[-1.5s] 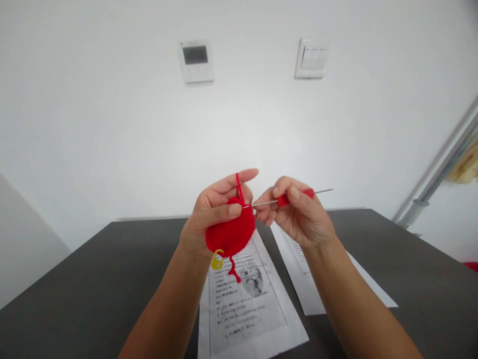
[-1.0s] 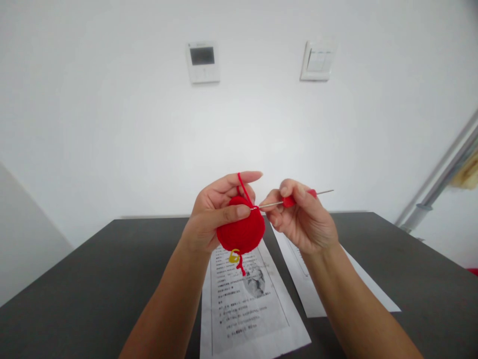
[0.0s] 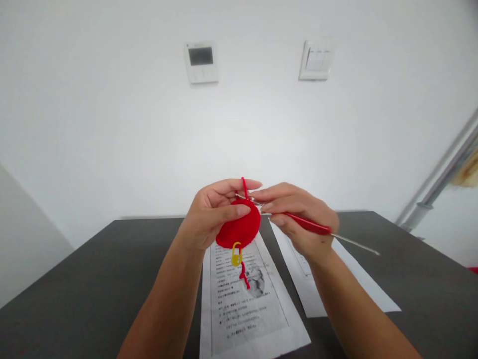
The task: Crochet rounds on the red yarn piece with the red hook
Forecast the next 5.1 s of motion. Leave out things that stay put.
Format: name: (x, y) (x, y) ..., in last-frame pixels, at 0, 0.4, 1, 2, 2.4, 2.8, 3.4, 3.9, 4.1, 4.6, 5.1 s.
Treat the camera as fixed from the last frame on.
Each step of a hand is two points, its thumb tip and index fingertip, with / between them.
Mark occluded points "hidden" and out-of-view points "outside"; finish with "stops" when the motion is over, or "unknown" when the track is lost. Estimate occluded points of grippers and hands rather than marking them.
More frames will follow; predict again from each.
red crochet piece with yellow stitch marker: (239, 225) (233, 232) (241, 229) (244, 219) (251, 220) (249, 234) (238, 232) (249, 221) (248, 215) (247, 213) (231, 221)
red-handled crochet hook: (307, 224) (301, 244) (299, 236) (308, 223) (315, 214) (315, 220) (303, 236) (301, 224) (297, 222) (276, 234) (272, 234)
left hand: (255, 210)/(257, 188) (249, 214)/(251, 190) (259, 212)/(263, 185) (258, 201)/(252, 168) (258, 211)/(257, 173) (258, 219)/(258, 179) (255, 209)/(263, 177) (261, 200)/(249, 165) (258, 193)/(240, 162) (260, 195)/(253, 169) (247, 203)/(253, 179)
right hand: (268, 218)/(260, 214) (259, 233)/(249, 232) (261, 224)/(249, 217) (267, 210)/(257, 208) (273, 209)/(267, 208) (270, 219)/(261, 216) (264, 225)/(249, 219) (260, 209)/(253, 205) (263, 203)/(252, 201) (251, 209)/(244, 206) (244, 215)/(232, 208)

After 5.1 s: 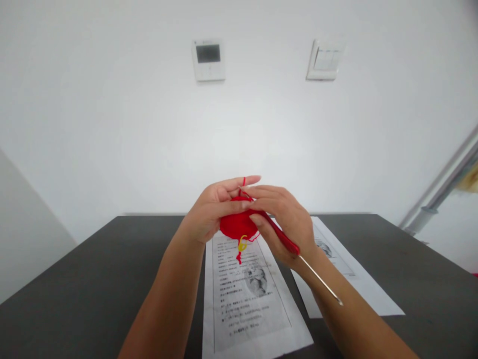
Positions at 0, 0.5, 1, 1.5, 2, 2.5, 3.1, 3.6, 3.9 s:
red crochet piece with yellow stitch marker: (239, 220) (236, 232) (228, 228) (227, 230) (221, 233) (226, 229) (222, 235) (224, 236) (226, 232)
red-handled crochet hook: (282, 235) (310, 226) (329, 224) (325, 222) (319, 228) (326, 222) (327, 221) (325, 212) (335, 223)
left hand: (255, 203)/(261, 179) (254, 217)/(271, 195) (244, 211)/(264, 184) (248, 211)/(262, 187) (247, 221)/(261, 202) (248, 211)/(264, 191) (246, 220)/(264, 203) (246, 222)/(264, 208) (248, 218)/(263, 206)
right hand: (253, 215)/(242, 209) (266, 222)/(257, 221) (281, 222)/(274, 218) (279, 218)/(272, 217) (276, 231)/(265, 233) (283, 227)/(274, 223) (289, 228)/(282, 226) (290, 218)/(284, 218) (295, 231)/(288, 230)

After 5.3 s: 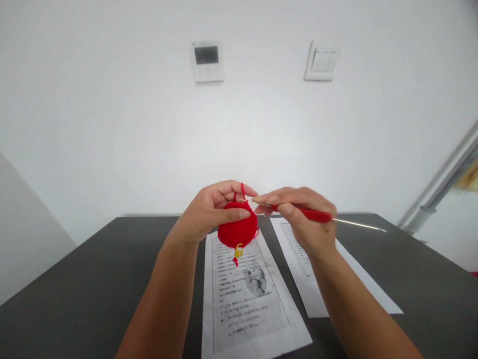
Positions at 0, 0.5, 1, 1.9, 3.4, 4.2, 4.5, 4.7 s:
red crochet piece with yellow stitch marker: (238, 226) (248, 226) (249, 221) (248, 220) (248, 214) stops
red-handled crochet hook: (310, 213) (304, 222) (310, 209) (321, 209) (298, 216) (294, 222) (287, 227) (286, 228)
left hand: (252, 214)/(253, 196) (264, 215)/(264, 186) (259, 205)/(259, 185) (254, 206)/(259, 192) (245, 197)/(259, 187) (257, 193)/(252, 175) (258, 192)/(256, 177) (258, 188)/(256, 176)
right hand: (276, 207)/(270, 204) (267, 213)/(258, 214) (272, 206)/(269, 206) (282, 207)/(276, 209) (265, 204)/(260, 208) (263, 210)/(259, 208) stops

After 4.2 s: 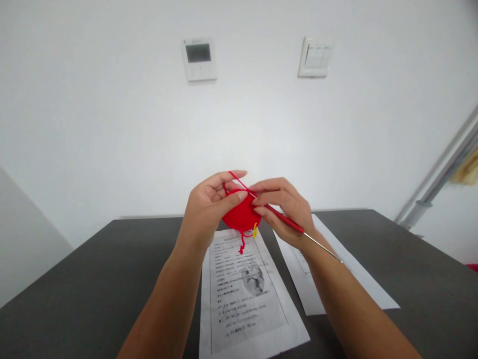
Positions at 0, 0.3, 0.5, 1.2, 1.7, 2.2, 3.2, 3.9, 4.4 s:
red crochet piece with yellow stitch marker: (241, 211) (239, 211) (241, 209) (239, 209) (241, 208) (239, 209) (241, 213) (241, 220) (239, 222)
red-handled crochet hook: (287, 220) (281, 225) (279, 226) (271, 222) (274, 219) (280, 219) (312, 209) (317, 193) (308, 193)
left hand: (250, 192)/(245, 174) (250, 190)/(249, 175) (251, 186)/(249, 175) (249, 186)/(243, 171) (247, 189)/(244, 171) (244, 190)/(249, 173) (251, 197)/(250, 179) (256, 204)/(259, 182) (250, 202)/(258, 184)
right hand: (256, 208)/(252, 207) (256, 211)/(251, 206) (256, 211)/(250, 205) (250, 204)/(245, 201) (253, 205)/(248, 202) (255, 207)/(248, 205) (271, 200)/(265, 204) (290, 188)/(281, 195) (290, 194)/(281, 196)

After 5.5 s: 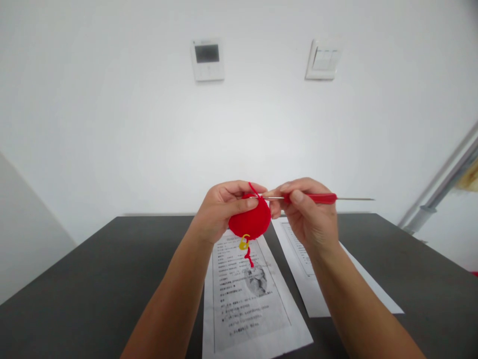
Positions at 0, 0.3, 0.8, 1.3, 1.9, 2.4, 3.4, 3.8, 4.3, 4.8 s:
red crochet piece with yellow stitch marker: (249, 217) (248, 217) (257, 217) (259, 212) (251, 207) (252, 208) (252, 211) (254, 213) (254, 216) (250, 216)
red-handled crochet hook: (311, 198) (312, 219) (311, 216) (305, 216) (285, 221) (287, 228) (294, 228) (298, 226) (301, 225) (306, 226)
left hand: (262, 201)/(262, 192) (260, 203)/(263, 189) (267, 203)/(265, 179) (266, 193)/(260, 170) (257, 189)/(254, 165) (264, 191)/(259, 169) (262, 194)/(266, 177) (263, 196)/(266, 178) (262, 199)/(267, 181) (263, 199)/(269, 183)
right hand: (289, 192)/(284, 192) (272, 210)/(264, 206) (273, 207)/(259, 205) (273, 202)/(261, 200) (265, 203)/(255, 198) (262, 208)/(254, 200) (266, 210)/(257, 209) (265, 212)/(257, 210) (269, 211)/(258, 211) (273, 213)/(261, 214)

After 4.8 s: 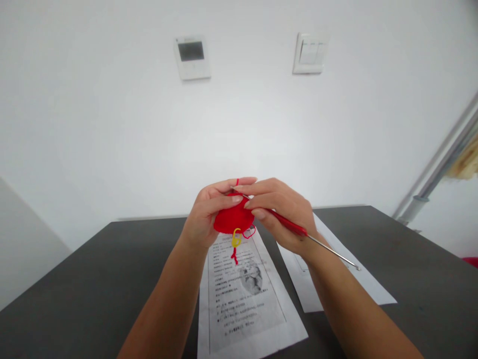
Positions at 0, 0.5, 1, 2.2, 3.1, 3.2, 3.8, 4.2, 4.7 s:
red crochet piece with yellow stitch marker: (234, 215) (236, 217) (235, 218) (225, 222) (229, 224) (232, 226) (228, 224) (226, 225) (223, 224)
red-handled crochet hook: (288, 222) (288, 220) (290, 217) (301, 211) (310, 208) (310, 208) (309, 209) (303, 212) (296, 212)
left hand: (246, 198)/(254, 180) (249, 201)/(251, 181) (252, 205)/(252, 184) (243, 210)/(249, 187) (246, 211)/(251, 192) (246, 210)/(250, 191) (248, 210)/(249, 193) (245, 211)/(248, 192) (245, 214)/(249, 191)
right hand: (255, 211)/(243, 212) (253, 211)/(241, 213) (254, 209)/(241, 210) (264, 210)/(257, 206) (271, 209)/(267, 208) (272, 210)/(267, 209) (269, 212)/(263, 208) (265, 216)/(257, 209) (260, 215)/(252, 208)

